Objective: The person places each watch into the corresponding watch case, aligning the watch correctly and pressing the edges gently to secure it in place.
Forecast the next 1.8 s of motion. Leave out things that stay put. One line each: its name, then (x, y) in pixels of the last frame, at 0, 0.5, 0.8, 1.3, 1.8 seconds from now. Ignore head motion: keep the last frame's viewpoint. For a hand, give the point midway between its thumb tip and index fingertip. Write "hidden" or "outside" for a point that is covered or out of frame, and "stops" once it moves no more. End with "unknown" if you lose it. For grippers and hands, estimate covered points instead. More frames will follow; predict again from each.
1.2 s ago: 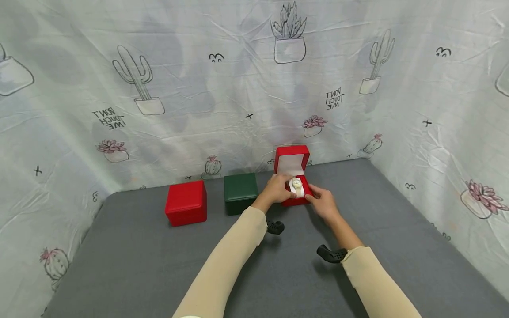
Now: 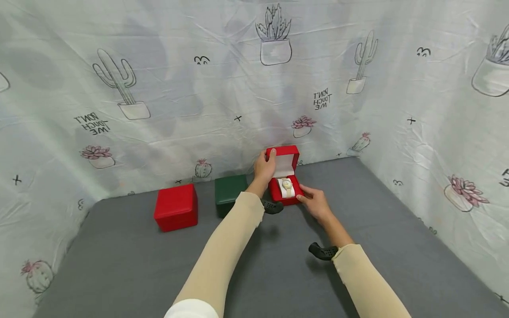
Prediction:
left hand: (270, 150) (272, 158) (274, 163) (278, 174) (279, 183)
right hand: (298, 191) (297, 191) (303, 185) (307, 177) (299, 184)

